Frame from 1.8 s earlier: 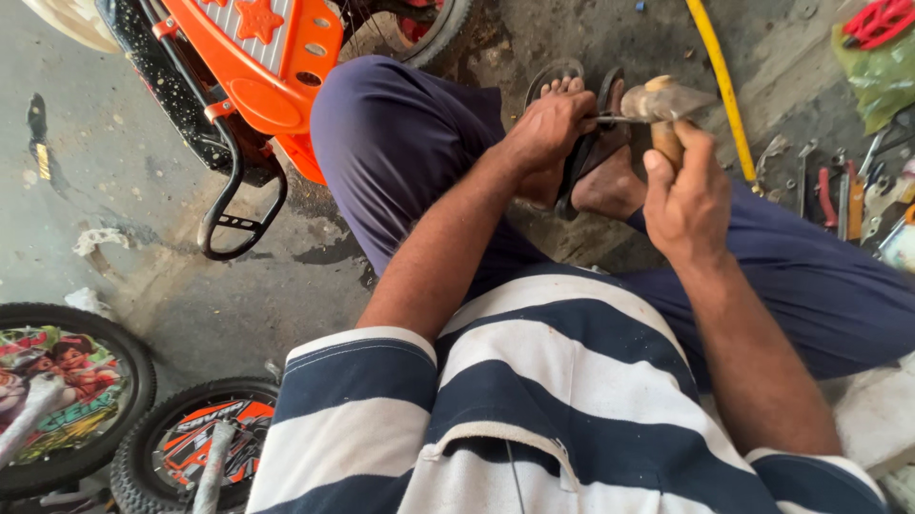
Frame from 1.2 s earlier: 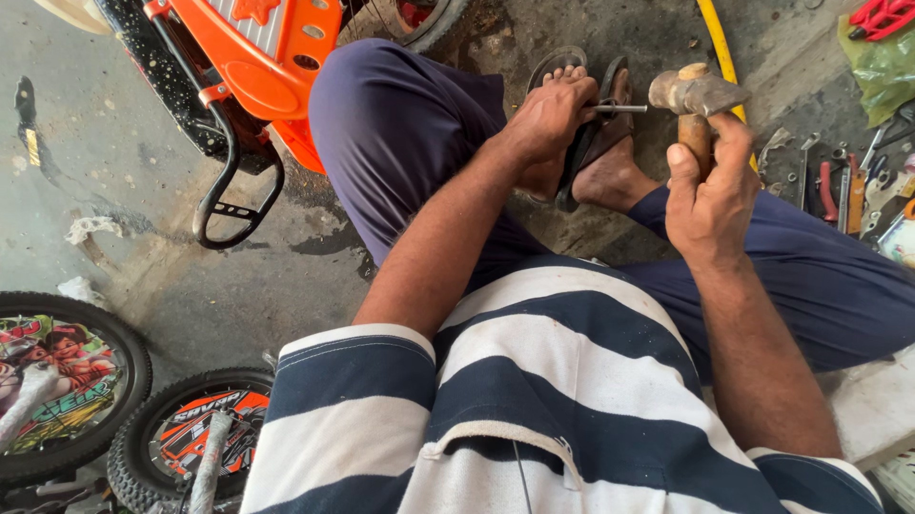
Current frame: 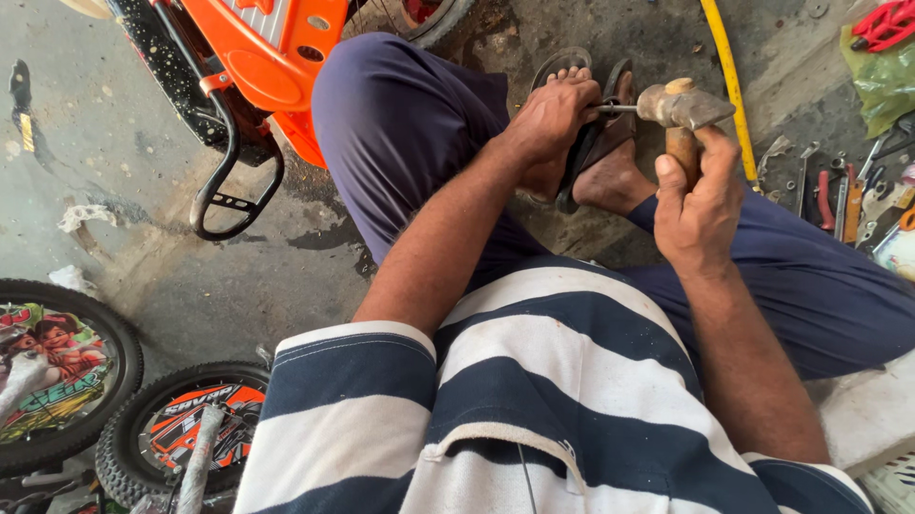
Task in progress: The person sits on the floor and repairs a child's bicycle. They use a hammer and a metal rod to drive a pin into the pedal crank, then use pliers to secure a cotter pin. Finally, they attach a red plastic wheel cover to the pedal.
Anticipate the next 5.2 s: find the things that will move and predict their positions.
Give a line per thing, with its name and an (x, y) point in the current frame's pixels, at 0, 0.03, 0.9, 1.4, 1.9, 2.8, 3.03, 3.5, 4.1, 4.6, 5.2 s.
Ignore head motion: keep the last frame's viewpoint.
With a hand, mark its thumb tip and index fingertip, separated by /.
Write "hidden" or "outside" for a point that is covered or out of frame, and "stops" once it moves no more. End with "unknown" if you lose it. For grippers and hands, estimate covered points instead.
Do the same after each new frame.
wooden-handled hammer: (682, 128) (681, 127) (693, 126) (646, 131) (698, 119) (690, 123) (688, 127) (654, 132) (689, 128) (676, 122) (684, 120)
right hand: (662, 155)/(698, 130) (664, 157)/(698, 131) (670, 150)/(704, 124) (640, 153)/(658, 131) (675, 150)/(713, 117) (675, 151)/(707, 122) (668, 151)/(699, 122) (646, 151)/(660, 129) (669, 152)/(706, 120) (660, 149)/(698, 117) (664, 157)/(701, 126)

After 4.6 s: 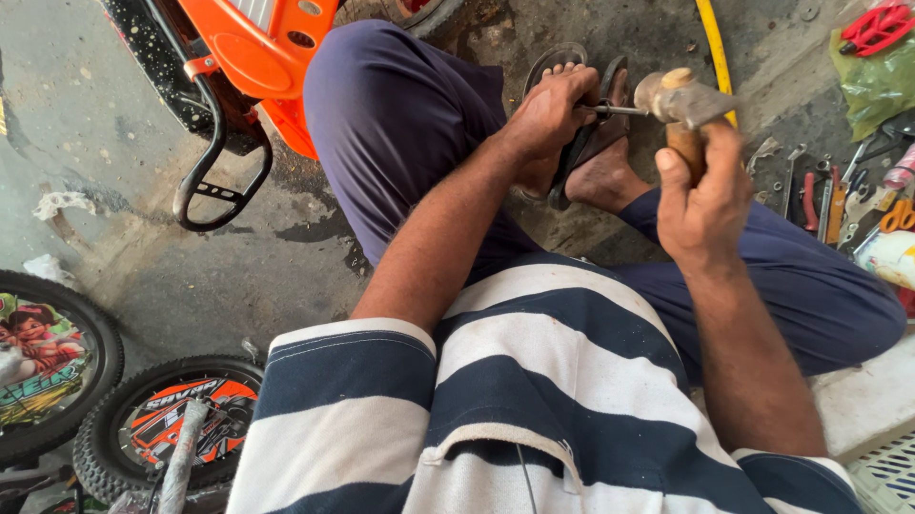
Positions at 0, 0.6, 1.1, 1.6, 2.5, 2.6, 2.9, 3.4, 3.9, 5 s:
wooden-handled hammer: (683, 124) (690, 123) (692, 128) (703, 127) (674, 133) (671, 130) (703, 125) (680, 140) (708, 132) hidden
thin metal rod: (615, 110) (615, 103) (621, 104) (624, 105) (614, 102) (612, 102) (625, 103) (623, 94) (643, 52) outside
dark metal tube: (586, 124) (592, 119) (590, 121) (590, 119) (592, 119) (592, 119) (591, 121) (594, 117) (602, 111) (702, 48)
left hand: (596, 115)/(589, 105) (599, 114)/(595, 96) (598, 106)/(589, 103) (600, 108)/(593, 92) (593, 109)/(591, 97) (593, 112)/(589, 99) (593, 114)/(590, 98) (587, 111)/(589, 95) (617, 71)/(613, 49) outside
right hand: (666, 151)/(706, 120) (669, 159)/(706, 130) (672, 156)/(712, 128) (678, 159)/(720, 129) (656, 154)/(690, 126) (654, 152)/(687, 124) (673, 157)/(714, 127) (664, 164)/(699, 137) (678, 136)/(701, 126) (640, 23)/outside

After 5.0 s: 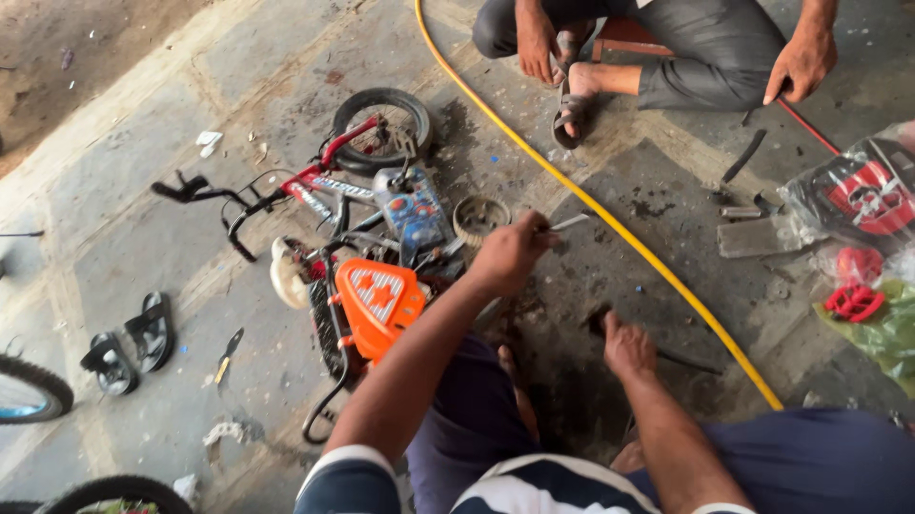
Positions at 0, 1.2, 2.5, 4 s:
thin metal rod: (568, 223) (615, 202) (570, 354) (570, 354)
dark metal tube: (658, 350) (638, 384) stops
small metal nut: hidden (524, 205) (506, 208) hidden
left hand: (556, 240)/(544, 230) (526, 214)/(527, 199) (500, 208)/(502, 197) (495, 224)/(478, 217)
right hand: (613, 333)/(615, 314) (662, 215)/(663, 217) (514, 208)/(514, 202) (497, 223)/(498, 215)

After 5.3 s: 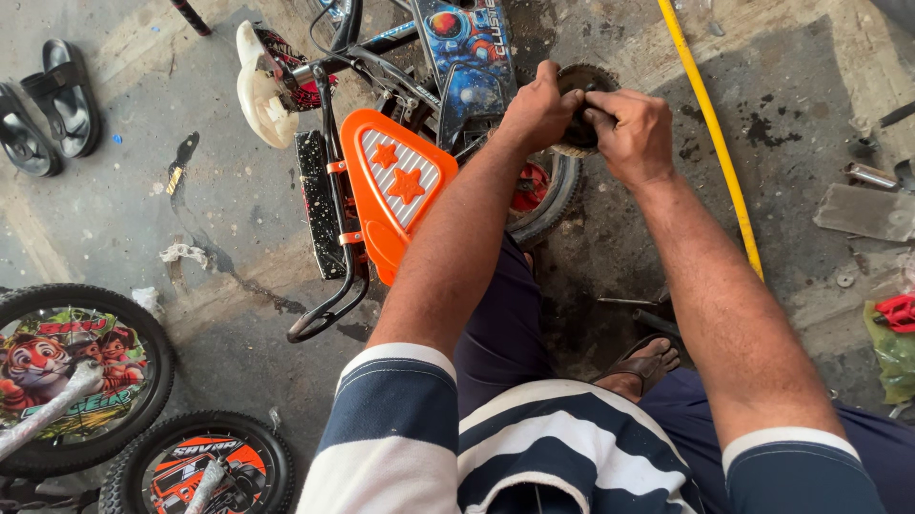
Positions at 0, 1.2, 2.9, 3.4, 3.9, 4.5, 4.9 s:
thin metal rod: (623, 301) (623, 301) (623, 301) (623, 301) (698, 275) (670, 257) (678, 269)
dark metal tube: (658, 321) (658, 321) (658, 321) (658, 321) (639, 267) (628, 259) (624, 256)
left hand: (579, 90)/(552, 77) (576, 89)/(555, 71) (652, 123)/(639, 118) unknown
right hand: (587, 103)/(589, 94) (593, 101)/(592, 97) (610, 298)/(612, 291) (676, 309)/(684, 299) (662, 289)/(695, 285) (651, 280)/(663, 269) (655, 289)/(669, 271)

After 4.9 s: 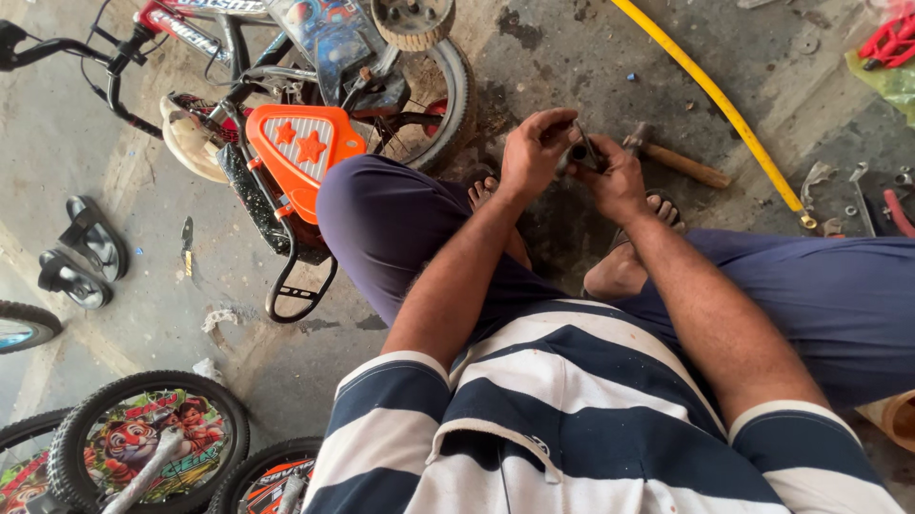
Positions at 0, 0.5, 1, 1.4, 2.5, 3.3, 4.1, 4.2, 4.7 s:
wooden-handled hammer: (675, 158) (675, 158) (675, 158) (675, 158) (675, 158) (675, 158) (663, 162) (673, 150) (631, 105)
thin metal rod: (583, 137) (581, 147) (581, 148) (581, 149) (588, 136) (576, 145) (586, 155) (593, 154) (589, 144)
dark metal tube: (582, 154) (577, 167) (567, 166) (567, 160) (571, 160) (561, 158) (563, 172) (573, 170) (572, 136)
left hand: (577, 134)/(573, 115) (576, 150)/(576, 131) (566, 148)/(564, 142) (554, 147)/(551, 143) (551, 161)/(554, 142) (554, 156)/(553, 144) (559, 164)/(558, 158) (566, 164)/(565, 159) (566, 149)/(565, 144)
right hand: (568, 168)/(577, 144) (564, 173)/(573, 148) (557, 180)/(568, 152) (555, 177)/(585, 124) (555, 164)/(574, 122) (585, 138)/(582, 124) (662, 172)/(681, 174) (659, 161)/(679, 177) (610, 131)/(629, 125)

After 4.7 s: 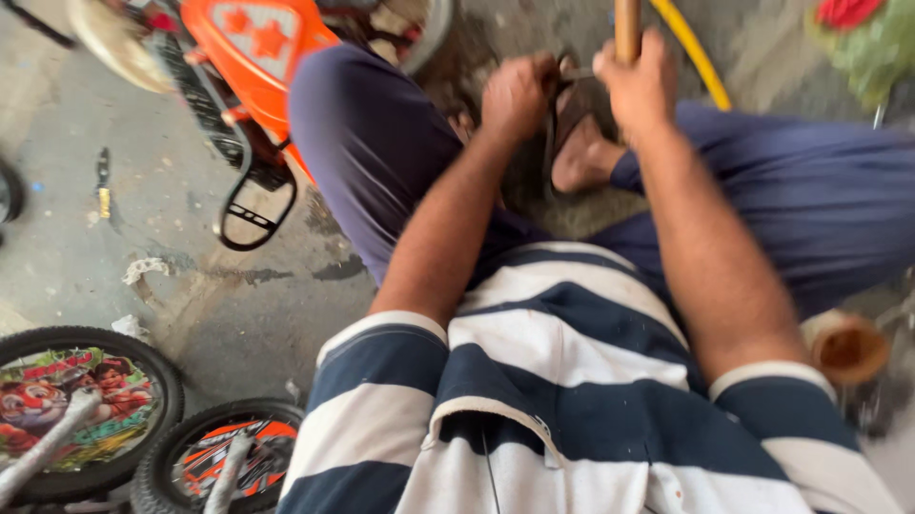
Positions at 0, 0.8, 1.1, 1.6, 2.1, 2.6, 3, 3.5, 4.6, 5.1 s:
wooden-handled hammer: (626, 29) (624, 30) (626, 34) (626, 78) (638, 50) (627, 51) (613, 78) (620, 63) (697, 74) (630, 74)
dark metal tube: (552, 77) (548, 92) (552, 92) (556, 95) (559, 88) (562, 87) (560, 90) stops
right hand: (599, 59)/(619, 55) (588, 65)/(606, 52) (589, 73)/(608, 60) (627, 112)/(641, 83) (645, 100)/(654, 54) (634, 103)/(639, 53) (620, 111)/(627, 62) (633, 101)/(641, 59) (654, 116)/(663, 81) (631, 113)/(640, 61)

